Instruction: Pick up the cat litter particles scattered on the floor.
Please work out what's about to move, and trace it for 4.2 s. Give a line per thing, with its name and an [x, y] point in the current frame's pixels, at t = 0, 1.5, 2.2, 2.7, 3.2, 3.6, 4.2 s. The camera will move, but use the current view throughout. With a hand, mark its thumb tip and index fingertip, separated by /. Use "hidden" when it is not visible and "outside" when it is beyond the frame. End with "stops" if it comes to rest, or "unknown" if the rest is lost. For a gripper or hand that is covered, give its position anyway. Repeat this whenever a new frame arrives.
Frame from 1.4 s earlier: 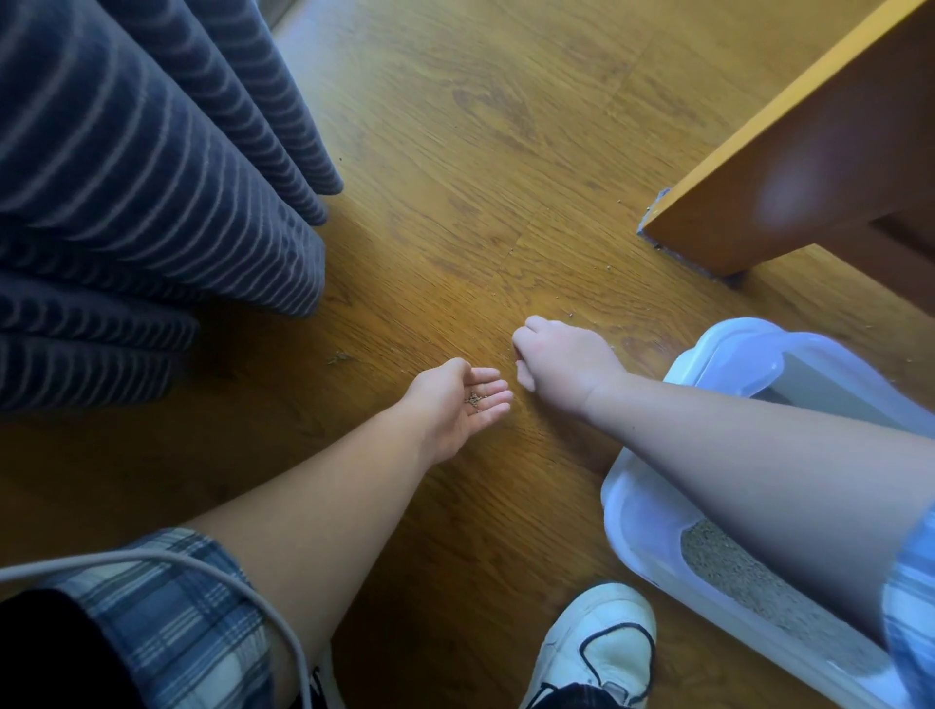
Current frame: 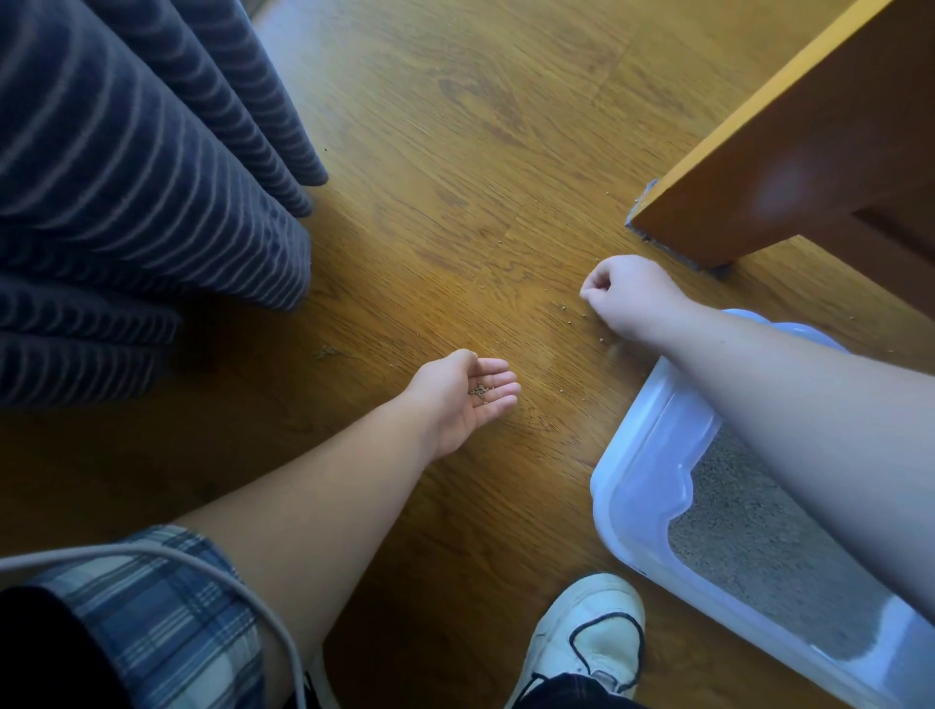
small pile of grey cat litter particles: [479, 390] [481, 388] [483, 390] [480, 387] [488, 381] [505, 386] [485, 342]
left hand: [477, 368]/[507, 372] [478, 367]/[508, 370] [482, 369]/[510, 372] [477, 368]/[507, 368] [494, 364]/[521, 361] [505, 362]/[528, 362] [476, 319]/[507, 318]
right hand: [590, 291]/[587, 304] [569, 312]/[576, 321] [568, 299]/[575, 309] [567, 304]/[573, 311] [501, 374]/[506, 373] [520, 368]/[515, 380] [607, 257]/[603, 260]

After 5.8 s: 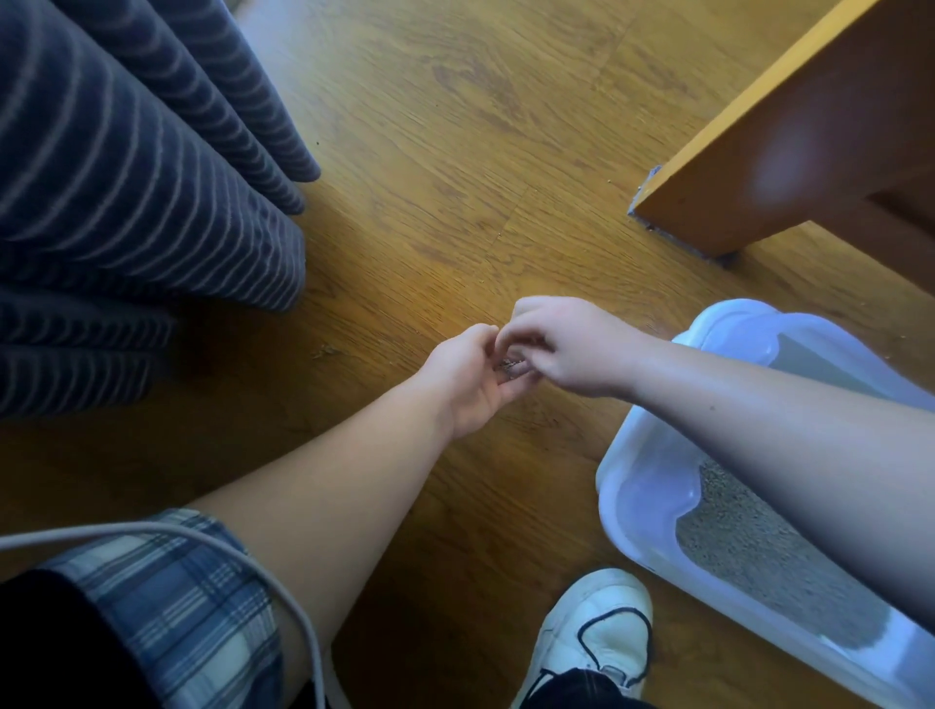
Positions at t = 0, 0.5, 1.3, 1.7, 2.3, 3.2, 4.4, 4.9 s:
small pile of grey cat litter particles: [510, 365] [483, 376] [471, 382] [474, 386] [467, 384] [475, 386] [518, 314] [487, 299]
left hand: [501, 340]/[528, 342] [478, 356]/[511, 357] [471, 364]/[500, 364] [473, 364]/[505, 365] [467, 368]/[498, 366] [469, 360]/[503, 367] [510, 288]/[541, 288] [474, 274]/[506, 271]
right hand: [516, 346]/[500, 357] [611, 303]/[608, 310] [616, 307]/[604, 315] [573, 363]/[580, 377] [586, 382]/[592, 396] [530, 322]/[514, 328] [648, 219]/[638, 219] [619, 178]/[617, 171]

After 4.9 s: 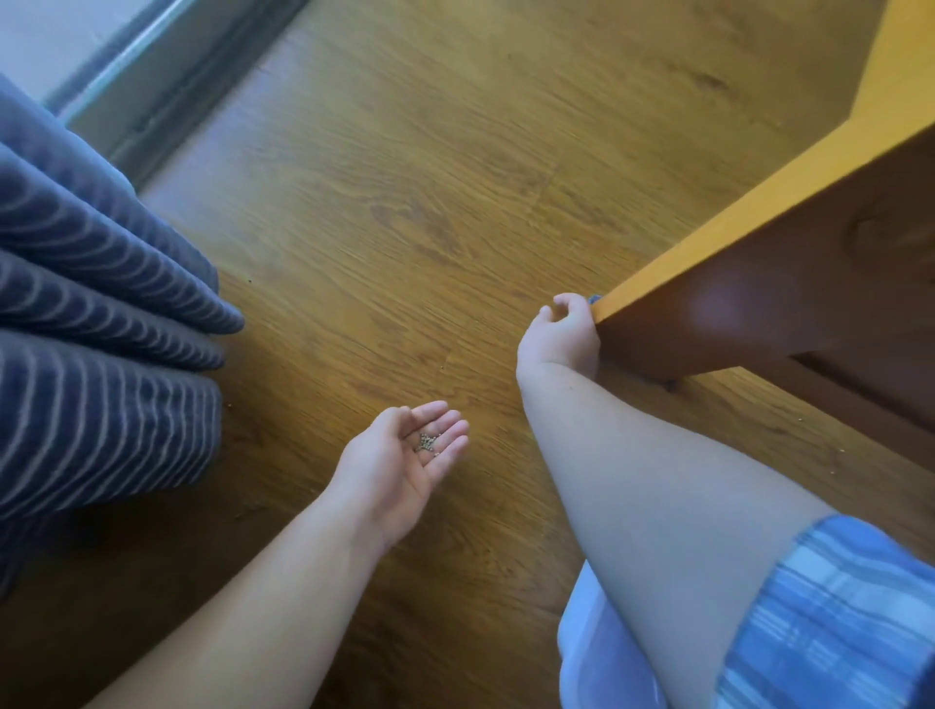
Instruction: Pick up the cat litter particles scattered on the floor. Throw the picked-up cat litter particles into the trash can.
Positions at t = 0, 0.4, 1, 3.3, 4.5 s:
small pile of grey cat litter particles: [427, 443] [406, 448] [412, 456] [421, 456] hidden
left hand: [412, 417]/[446, 411] [391, 422]/[428, 416] [400, 432]/[434, 426] [407, 434]/[443, 429] unknown

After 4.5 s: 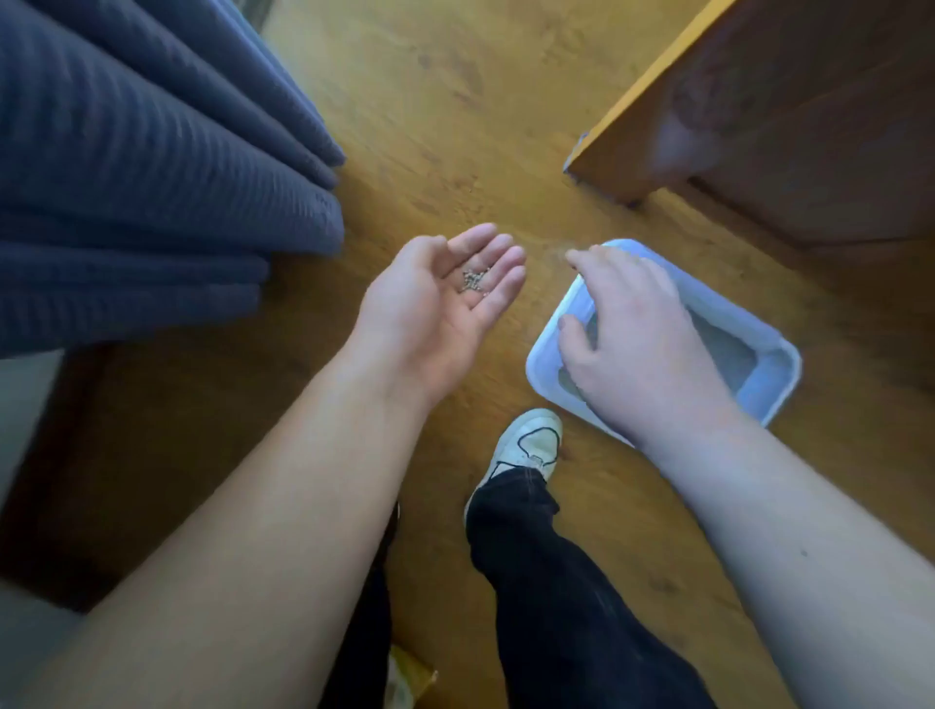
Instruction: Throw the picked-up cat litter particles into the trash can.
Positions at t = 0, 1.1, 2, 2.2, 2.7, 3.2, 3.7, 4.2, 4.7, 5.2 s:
small pile of grey cat litter particles: [473, 279] hidden hidden hidden hidden hidden hidden outside hidden hidden

